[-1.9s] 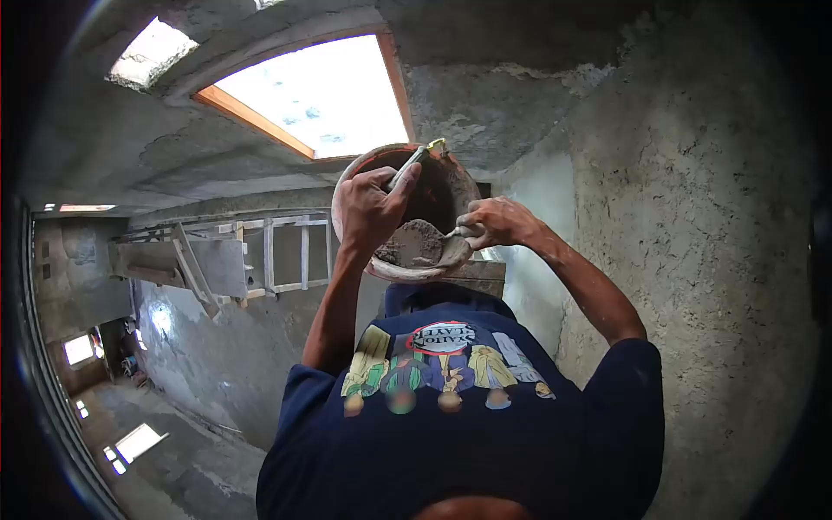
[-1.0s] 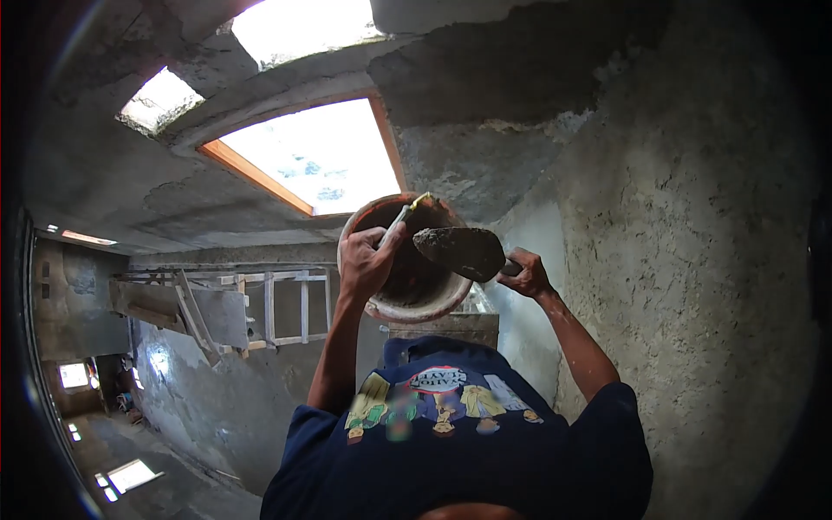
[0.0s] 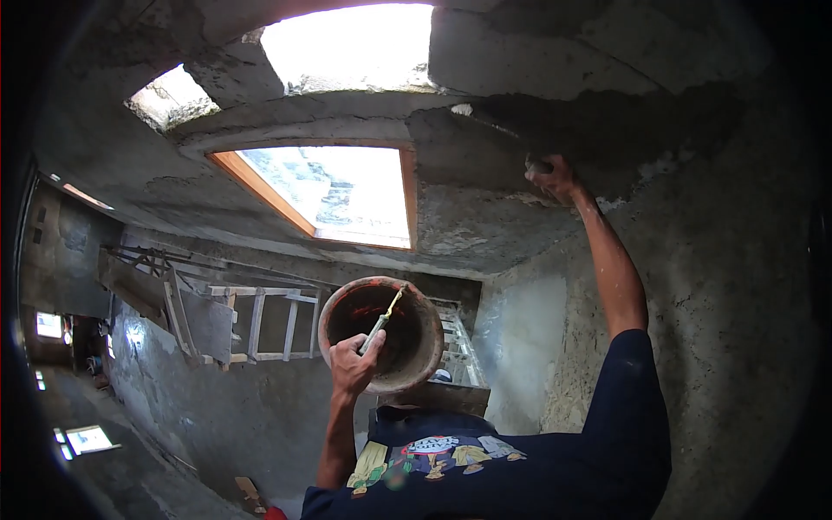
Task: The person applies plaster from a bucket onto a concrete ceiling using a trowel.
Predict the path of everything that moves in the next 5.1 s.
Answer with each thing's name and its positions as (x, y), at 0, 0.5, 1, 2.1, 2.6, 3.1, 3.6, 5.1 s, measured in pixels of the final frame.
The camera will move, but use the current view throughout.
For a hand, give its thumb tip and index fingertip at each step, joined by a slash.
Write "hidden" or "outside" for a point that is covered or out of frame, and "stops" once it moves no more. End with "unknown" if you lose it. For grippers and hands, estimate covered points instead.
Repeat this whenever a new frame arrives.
round reddish plaster bucket: (382, 334) (390, 332) (391, 332) (391, 335) (396, 349) (428, 388) (434, 393) (428, 390)
pointed metal trowel: (507, 134) (527, 126) (555, 132) (537, 111) (550, 251) (468, 373) (462, 380) (425, 405)
left hand: (382, 333)/(373, 353) (388, 334)/(376, 356) (394, 334)/(380, 355) (397, 338)/(383, 358) (403, 348)/(385, 367) (437, 384)/(414, 396) (427, 381)/(412, 403) (386, 362)/(383, 378)
right hand: (527, 175)/(534, 174) (554, 154)/(554, 164) (581, 164)/(583, 174) (559, 147)/(567, 145) (567, 304)/(583, 285) (487, 417)/(495, 399) (488, 409)/(496, 388) (459, 422)/(457, 400)

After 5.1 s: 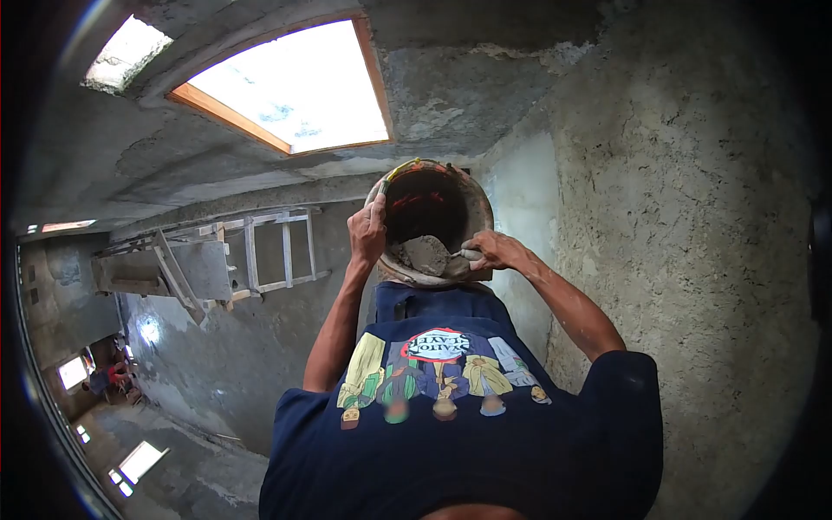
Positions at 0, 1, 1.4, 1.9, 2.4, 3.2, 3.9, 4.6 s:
round reddish plaster bucket: (429, 222) (433, 216) (428, 216) (428, 216) (425, 208) (423, 199) (422, 196) (420, 193)
pointed metal trowel: (432, 256) (459, 240) (469, 204) (474, 122) (450, 8) outside (470, 2) outside
left hand: (378, 196)/(378, 221) (377, 183)/(375, 207) (373, 188)/(374, 208) (372, 188)/(374, 209) (377, 188)/(376, 210) (383, 186)/(378, 210) (395, 175)/(387, 202) (451, 201)/(439, 208)
right hand: (472, 269)/(464, 245) (476, 262)/(480, 246) (478, 244)/(485, 230) (501, 149)/(510, 144) (475, 34)/(483, 16) outside (505, 17)/outside outside

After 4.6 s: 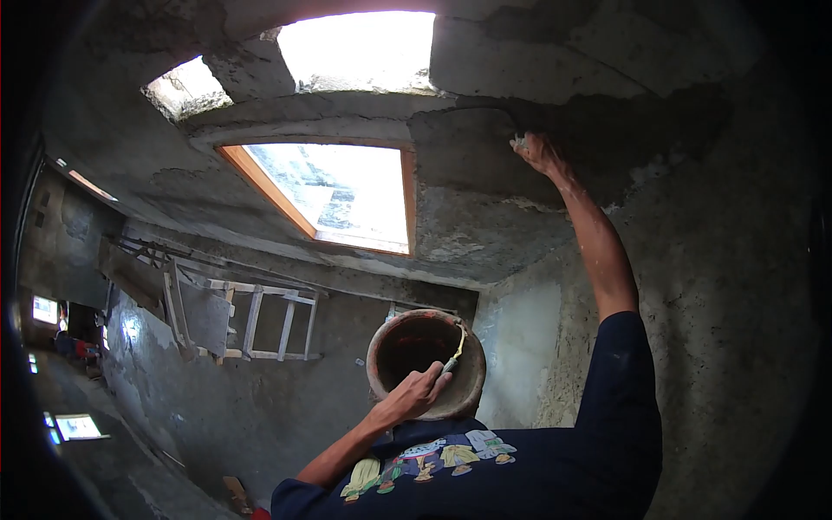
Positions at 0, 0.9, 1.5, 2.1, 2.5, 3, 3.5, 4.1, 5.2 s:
round reddish plaster bucket: (425, 363) (423, 361) (424, 362) (430, 372) (427, 379) (428, 382) (427, 382) (430, 376) (428, 371)
pointed metal trowel: (491, 125) (511, 143) (532, 139) (528, 314) (451, 381) (419, 383) (413, 394) (439, 385) (511, 186)
left hand: (449, 377)/(438, 379) (447, 372)/(434, 374) (442, 371)/(431, 373) (416, 356)/(411, 356) (401, 358)/(395, 365) (389, 357)/(386, 363) (373, 352)/(377, 362) (381, 345)/(382, 346) (376, 350)/(376, 359)
right hand: (510, 144)/(527, 144) (534, 165)/(551, 166) (554, 160)/(568, 158) (542, 359)/(554, 352) (481, 411)/(491, 392) (442, 396)/(444, 390) (438, 416)/(443, 404) (461, 416)/(465, 402) (531, 221)/(539, 201)

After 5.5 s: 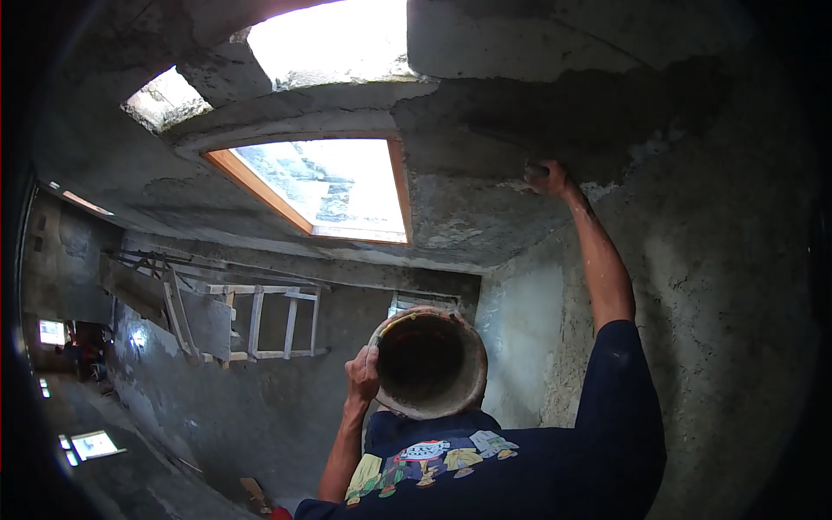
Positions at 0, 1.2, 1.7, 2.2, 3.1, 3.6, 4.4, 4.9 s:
pointed metal trowel: (508, 140) (514, 135) (511, 114) (517, 136) (524, 123) (535, 109) (471, 350) (440, 371)
right hand: (525, 178)/(531, 164) (540, 166)/(546, 149) (536, 140)/(550, 142) (548, 164)/(557, 154) (552, 158)/(561, 149) (564, 141)/(570, 128) (500, 391)/(504, 368) (467, 376)/(468, 369)

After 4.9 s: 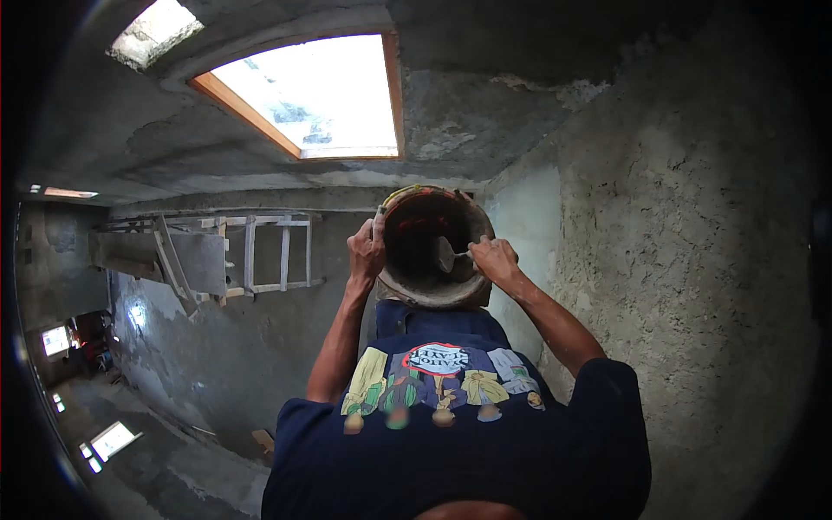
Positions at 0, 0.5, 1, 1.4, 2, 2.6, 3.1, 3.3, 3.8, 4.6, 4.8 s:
round reddish plaster bucket: (435, 247) (433, 249) (434, 247) (436, 243) (437, 235) stops
pointed metal trowel: (447, 255) (439, 276) (437, 272) (470, 238) (492, 123) (500, 51) (501, 30) (514, 25) (506, 42) outside outside
right hand: (476, 258)/(475, 250) (468, 271)/(468, 268) (481, 290)/(480, 270) (499, 261)/(505, 247) (512, 158)/(521, 147) (515, 80)/(523, 69) (525, 54)/(535, 50) (541, 47)/(546, 48) (528, 57)/(537, 47) (517, 4)/(531, 6) (530, 3)/(542, 2)

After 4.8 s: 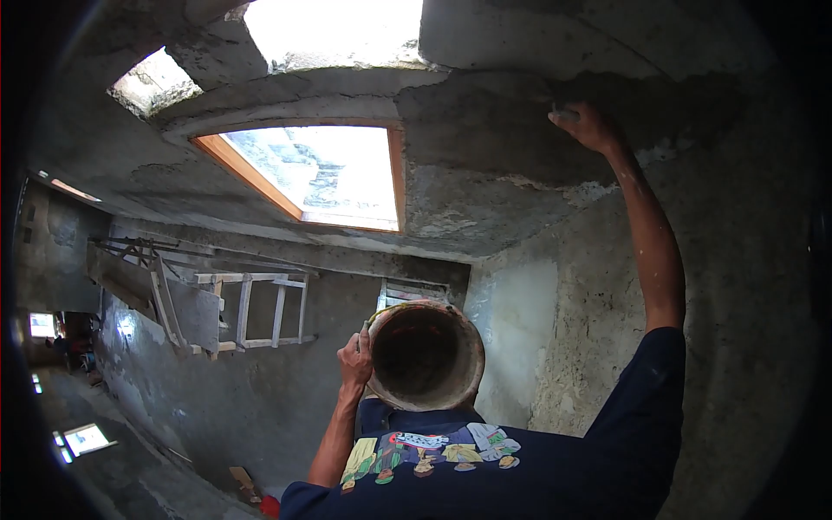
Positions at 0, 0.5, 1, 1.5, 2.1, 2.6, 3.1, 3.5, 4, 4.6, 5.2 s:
pointed metal trowel: (524, 91) (501, 117) (535, 118) (516, 111) (470, 119) (500, 109) (529, 133) (481, 105) (526, 171) (440, 375) (448, 369)
left hand: (365, 331)/(365, 343) (364, 330)/(365, 340) (363, 331)/(364, 343) (364, 328)/(365, 339) (364, 329)/(365, 340) (364, 330)/(364, 343) (364, 329)/(365, 342) (365, 328)/(365, 340) (365, 326)/(366, 340) (365, 330)/(364, 340) (388, 343)/(380, 345)
right hand: (553, 116)/(566, 111) (524, 145)/(542, 147) (559, 146)/(573, 157) (538, 133)/(547, 138) (489, 146)/(511, 153) (520, 133)/(538, 143) (550, 161)/(564, 169) (504, 125)/(528, 131) (547, 199)/(573, 203) (473, 401)/(481, 378) (475, 373)/(477, 374)

